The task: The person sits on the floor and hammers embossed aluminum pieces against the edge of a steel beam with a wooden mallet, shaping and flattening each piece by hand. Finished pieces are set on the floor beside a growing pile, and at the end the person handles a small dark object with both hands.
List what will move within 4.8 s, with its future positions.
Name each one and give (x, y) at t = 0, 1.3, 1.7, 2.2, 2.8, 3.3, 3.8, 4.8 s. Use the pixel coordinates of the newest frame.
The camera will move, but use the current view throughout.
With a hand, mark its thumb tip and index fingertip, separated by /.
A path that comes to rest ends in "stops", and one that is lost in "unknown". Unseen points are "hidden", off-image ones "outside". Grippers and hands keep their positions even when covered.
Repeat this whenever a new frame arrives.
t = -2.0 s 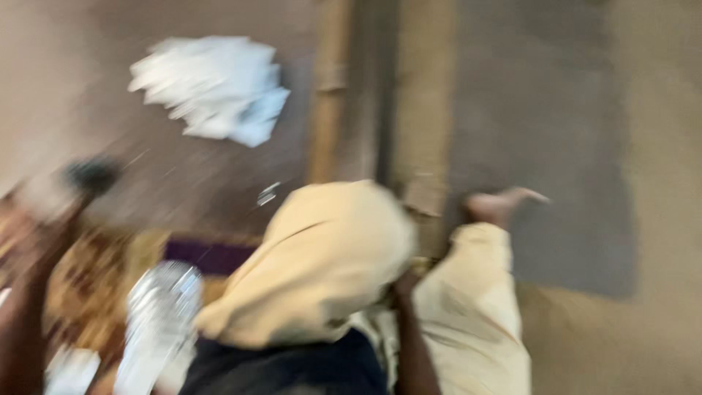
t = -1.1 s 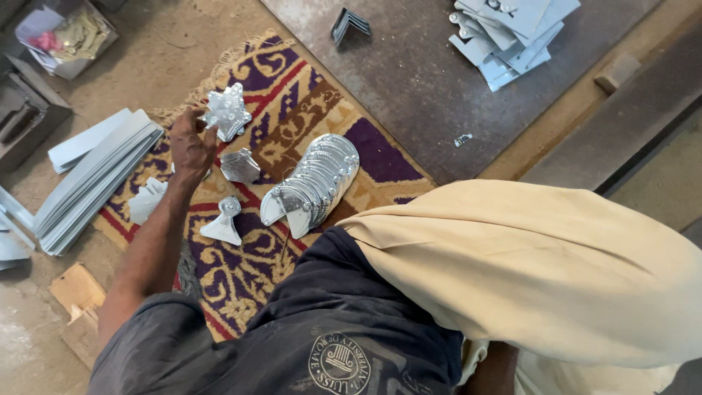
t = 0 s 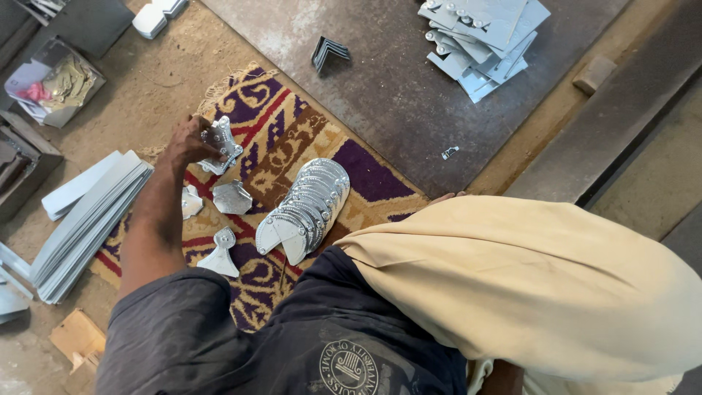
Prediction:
wooden mallet: hidden (586, 258) (591, 254) (587, 259) (586, 257) (592, 255) (631, 235) outside
stack of embossed triangular aluminum pieces: (219, 146) (385, 109) (542, 102) stops
embossed triangular aluminum piece: hidden hidden hidden hidden (517, 117) (588, 132) (590, 142) (587, 144)
left hand: (231, 162)/(215, 127) (353, 127)/(358, 91) (482, 135)/(503, 102) (444, 148)/(455, 112) (532, 99)/(513, 109) (597, 129)/(585, 132) (600, 135)/(589, 141) (595, 137)/(582, 144)
right hand: (515, 291)/(509, 298) (508, 281)/(502, 290) (521, 278)/(516, 283) (514, 283)/(503, 292) (514, 281)/(505, 293) (520, 280)/(508, 290) (564, 268)/(542, 279) outside/(652, 278)

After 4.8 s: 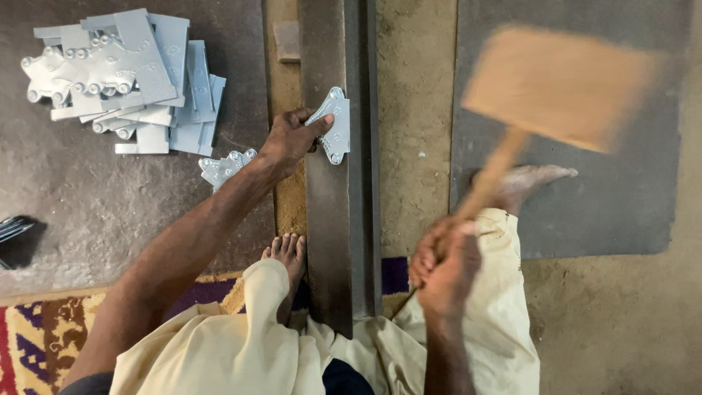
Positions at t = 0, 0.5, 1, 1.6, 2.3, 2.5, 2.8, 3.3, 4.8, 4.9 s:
wooden mallet: (543, 101) (518, 87) (387, 140) (421, 166) (425, 184) (425, 184) (419, 185) (421, 183) (432, 144) (438, 143)
embossed triangular aluminum piece: (332, 125) (333, 127) (332, 134) (337, 145) (380, 184) (359, 184) (323, 123) (336, 127) stops
left hand: (330, 119)/(331, 124) (333, 121)/(330, 126) (333, 126)/(330, 131) (332, 153)/(331, 144) (331, 164)/(337, 162) (341, 177)/(345, 187) (313, 123)/(311, 131) (326, 116)/(331, 130) (328, 117)/(324, 136) (327, 118)/(323, 135)
right hand: (472, 231)/(440, 240) (444, 213)/(421, 226) (399, 225)/(390, 249) (412, 224)/(400, 255) (378, 196)/(369, 192) (367, 200)/(362, 192) (406, 222)/(417, 221) (407, 237)/(404, 242) (415, 232)/(400, 251) (417, 237)/(399, 255)

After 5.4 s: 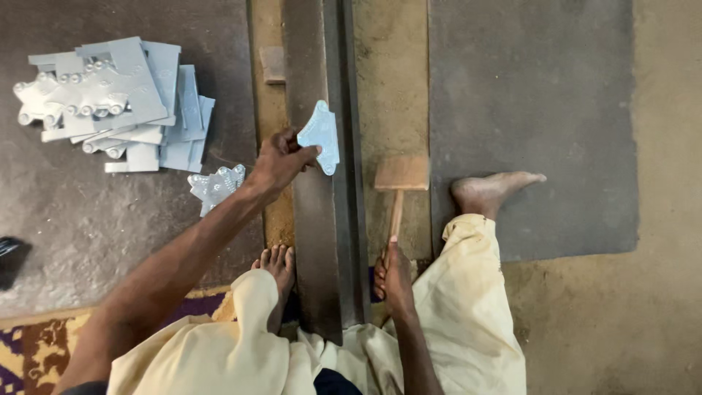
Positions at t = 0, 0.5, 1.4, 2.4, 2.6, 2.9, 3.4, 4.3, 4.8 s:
wooden mallet: (400, 180) (401, 192) (401, 192) (401, 192) (401, 192) (401, 192) (401, 192) (402, 193) (471, 140)
embossed triangular aluminum piece: (320, 137) (342, 198) (317, 167) (210, 212) (162, 222) stops
embossed triangular aluminum piece: hidden hidden hidden hidden hidden hidden (222, 200) (317, 138) (317, 140)
left hand: (314, 148)/(312, 145) (324, 203)/(329, 203) (320, 168)/(315, 167) (202, 213)/(198, 197) (150, 221)/(141, 210) (216, 214)/(189, 170) (231, 185)/(211, 171) (315, 132)/(316, 135) (315, 132)/(315, 134)
right hand: (395, 241)/(385, 264) (367, 220)/(350, 211) (369, 216)/(370, 212) (352, 218)/(364, 201) (380, 229)/(384, 226) (385, 240)/(387, 238) (403, 255)/(405, 253) (391, 253)/(395, 256) (436, 235)/(411, 249)

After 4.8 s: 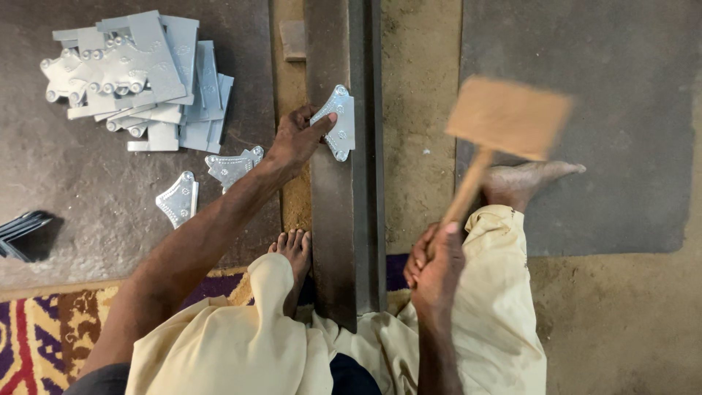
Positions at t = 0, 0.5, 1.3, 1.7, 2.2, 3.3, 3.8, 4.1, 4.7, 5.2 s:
wooden mallet: (505, 127) (427, 108) (380, 131) (395, 128) (457, 111) (421, 140) (403, 102) (526, 103) (438, 165) (427, 130)
embossed triangular aluminum piece: (337, 123) (336, 123) (334, 128) (335, 138) (363, 193) (339, 127) (339, 127) (340, 131) (338, 130) (339, 137)
left hand: (334, 114)/(335, 117) (333, 119)/(330, 120) (333, 124)/(333, 126) (331, 132)/(330, 132) (351, 209)/(352, 203) (331, 118)/(332, 136) (333, 118)/(328, 139) (335, 123)/(333, 138) (333, 122)/(332, 138) (334, 129)/(333, 140)
right hand: (458, 229)/(431, 242) (409, 205)/(400, 229) (399, 214)/(392, 239) (396, 205)/(388, 235) (379, 202)/(396, 213) (404, 221)/(393, 242) (398, 212)/(397, 217) (442, 241)/(423, 246) (419, 244)/(402, 264) (404, 224)/(394, 241)

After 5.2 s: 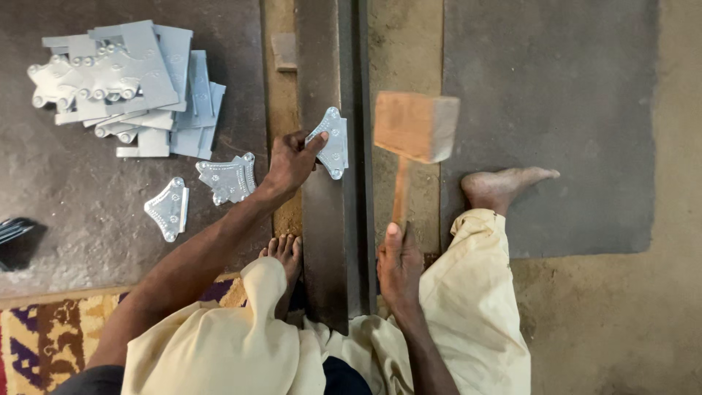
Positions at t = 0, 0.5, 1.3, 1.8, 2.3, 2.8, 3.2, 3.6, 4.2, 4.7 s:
wooden mallet: (414, 135) (412, 187) (415, 194) (416, 196) (415, 196) (415, 157) (382, 139) (574, 105) (377, 134) (409, 156)
embossed triangular aluminum piece: (330, 143) (254, 195) (196, 205) (159, 212) stops
embossed triangular aluminum piece: hidden hidden hidden (236, 187) (318, 124) (326, 128) (325, 128) (326, 129) (325, 130) (329, 137)
left hand: (324, 135)/(323, 146) (246, 206)/(246, 202) (214, 203)/(200, 166) (230, 194)/(231, 169) (325, 132)/(313, 128) (326, 126)/(325, 129) (325, 127)/(323, 130) (325, 129)/(324, 134) (326, 127)/(322, 131) (330, 152)/(324, 146)
right hand: (393, 225)/(384, 242) (400, 241)/(401, 265) (390, 251)/(391, 263) (389, 253)/(392, 266) (400, 250)/(396, 262) (408, 232)/(391, 249) (377, 222)/(373, 245) (470, 229)/(439, 232) (381, 215)/(380, 245) (394, 226)/(380, 249)

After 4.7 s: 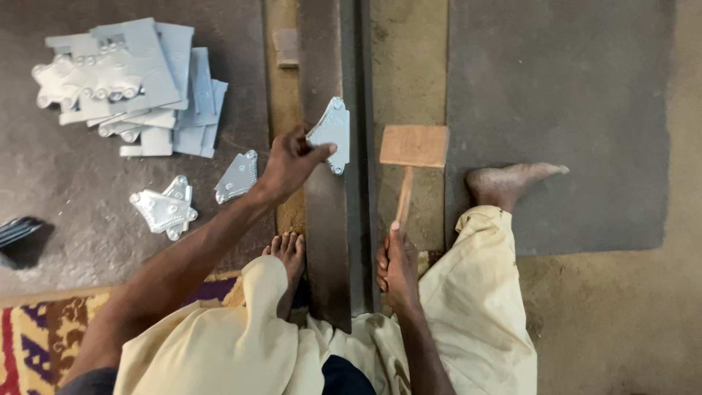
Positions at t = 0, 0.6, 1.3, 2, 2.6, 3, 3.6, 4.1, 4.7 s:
wooden mallet: (414, 154) (445, 106) (411, 140) (427, 101) (424, 141) (402, 133) (428, 194) stops
embossed triangular aluminum piece: (332, 135) (347, 196) (332, 126) (333, 130) (332, 131) (334, 140) (161, 219) (169, 219) (171, 211)
left hand: (333, 150)/(327, 144) (322, 169)/(341, 185) (323, 119)/(327, 139) (326, 122)/(327, 140) (326, 121)/(322, 140) (327, 135)/(324, 153) (161, 229)/(160, 218) (153, 224)/(154, 198) (261, 190)/(224, 162)
right hand: (398, 224)/(384, 247) (362, 200)/(389, 208) (389, 218)/(385, 237) (403, 206)/(393, 212) (407, 230)/(397, 251) (395, 213)/(387, 228) (398, 250)/(399, 263) stops

